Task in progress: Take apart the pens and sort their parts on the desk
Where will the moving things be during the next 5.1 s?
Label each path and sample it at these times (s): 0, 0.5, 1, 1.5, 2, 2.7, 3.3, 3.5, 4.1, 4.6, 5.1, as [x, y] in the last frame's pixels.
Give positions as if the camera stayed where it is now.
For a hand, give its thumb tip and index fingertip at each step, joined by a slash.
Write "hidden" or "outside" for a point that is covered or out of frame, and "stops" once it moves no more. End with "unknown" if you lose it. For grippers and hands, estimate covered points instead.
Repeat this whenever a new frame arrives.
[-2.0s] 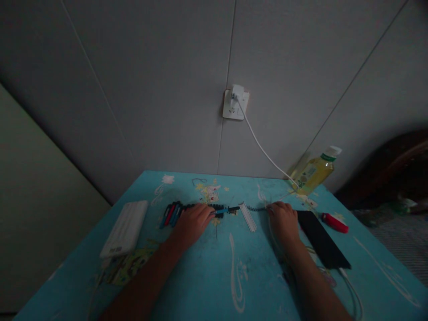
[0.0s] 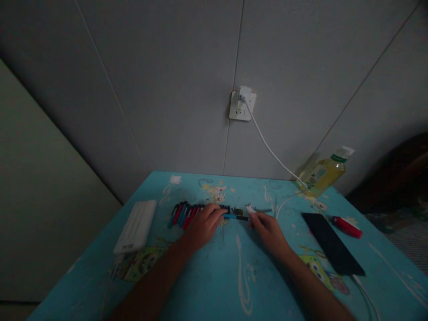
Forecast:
blue pen with black grip: [233, 217] [233, 214] [234, 216] [235, 218] [235, 217] [226, 213] [228, 219] [233, 231] stops
left hand: [221, 218]/[228, 211] [221, 216]/[227, 212] [222, 218]/[228, 213] [223, 219]/[228, 215] [223, 220]/[228, 215] [220, 208]/[214, 195] [231, 220]/[220, 196] [238, 233]/[231, 204] [240, 237]/[236, 209] stops
right hand: [252, 214]/[251, 227] [250, 218]/[247, 217] [252, 216]/[249, 224] [252, 218]/[254, 233] [251, 217]/[252, 231] [239, 228]/[235, 240] [237, 231]/[239, 245] [240, 227]/[238, 235] stops

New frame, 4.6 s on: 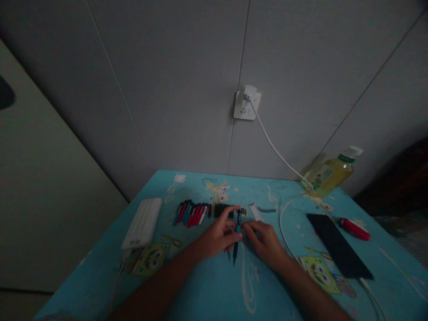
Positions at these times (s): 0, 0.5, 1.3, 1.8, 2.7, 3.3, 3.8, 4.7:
blue pen with black grip: [237, 235] [237, 233] [237, 234] [238, 235] [236, 227] [234, 219] [275, 190] [279, 192]
left hand: [243, 236]/[239, 209] [242, 234]/[237, 208] [242, 234]/[239, 208] [242, 236]/[239, 209] [239, 226]/[228, 198] [237, 221]/[231, 201] [234, 219]/[230, 201] [229, 216]/[232, 218]
right hand: [245, 227]/[241, 233] [244, 228]/[240, 234] [244, 228]/[241, 235] [244, 228]/[242, 235] [244, 227]/[240, 233] [243, 230]/[240, 216] [277, 192]/[279, 195] [277, 211]/[273, 205]

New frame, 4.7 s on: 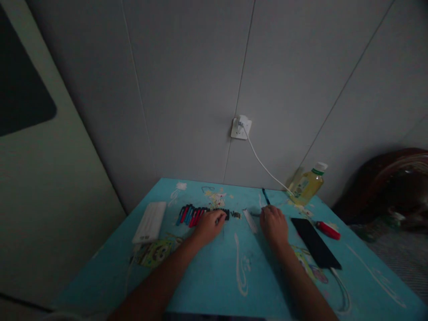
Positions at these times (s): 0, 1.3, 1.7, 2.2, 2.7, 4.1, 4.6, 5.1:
black pen barrel: hidden hidden hidden hidden [210, 215] [223, 230] [223, 233] [210, 219]
left hand: [226, 215]/[228, 218] [208, 223]/[208, 214] [206, 222]/[206, 218] [206, 223]/[206, 217] [212, 220]/[212, 210] [225, 239]/[228, 222] [226, 239]/[231, 223] [217, 223]/[212, 206]
right hand: [265, 212]/[262, 208] [251, 227]/[244, 225] [251, 228]/[244, 226] [251, 228]/[244, 226] [250, 228]/[244, 227] [231, 202]/[227, 196] [226, 199]/[226, 198] [233, 214]/[231, 213]

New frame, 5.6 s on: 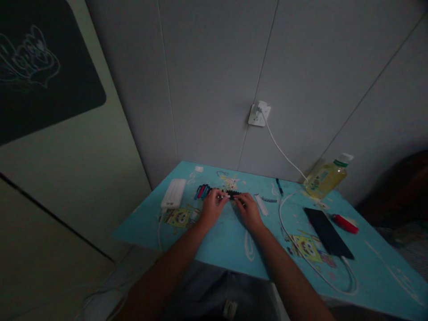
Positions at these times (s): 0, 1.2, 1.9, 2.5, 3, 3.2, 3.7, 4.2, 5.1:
black pen barrel: [219, 197] [225, 205] [223, 199] [224, 198] [225, 201] [226, 202] [227, 204] [225, 204] hidden
thin white ink refill: hidden hidden hidden hidden [252, 190] [246, 188] [242, 194] [233, 196] [234, 201]
left hand: [228, 198]/[224, 196] [230, 203]/[234, 198] [226, 198]/[228, 196] [226, 199]/[230, 195] [227, 200]/[233, 193] [231, 203]/[235, 199] [232, 204]/[235, 201] stops
right hand: [237, 200]/[233, 198] [241, 199]/[237, 194] [259, 202]/[260, 203] [260, 202]/[260, 205] [254, 194]/[252, 191] [249, 194]/[245, 190] [247, 193]/[246, 192] [236, 200]/[236, 192] [238, 199]/[235, 199]

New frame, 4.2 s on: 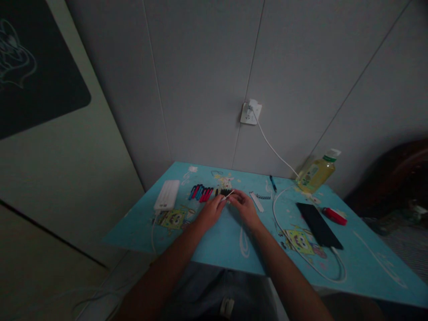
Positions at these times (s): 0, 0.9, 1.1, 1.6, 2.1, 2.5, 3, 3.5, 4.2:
right hand: [231, 199]/[230, 191] [233, 198]/[230, 198] [233, 199]/[230, 199] [232, 200]/[230, 202] [231, 200]/[228, 204] [246, 198]/[244, 197] [248, 199]/[249, 200] [249, 197]/[249, 199] [238, 197]/[236, 195]

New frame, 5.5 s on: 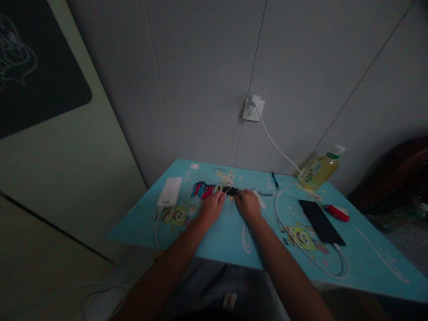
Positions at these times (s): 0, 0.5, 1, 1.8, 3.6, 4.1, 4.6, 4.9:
black pen grip section: hidden [240, 192] [242, 184] [238, 189] [255, 175] [248, 177] [246, 197] [238, 198]
left hand: [225, 195]/[226, 198] [225, 196]/[226, 193] [226, 197]/[228, 192] [226, 198]/[229, 193] [254, 182]/[255, 182] [245, 181]/[246, 183] [240, 196]/[242, 195] [234, 200]/[236, 202]
right hand: [237, 196]/[237, 193] [242, 194]/[241, 194] [247, 188]/[244, 184] [244, 189]/[240, 188] unknown

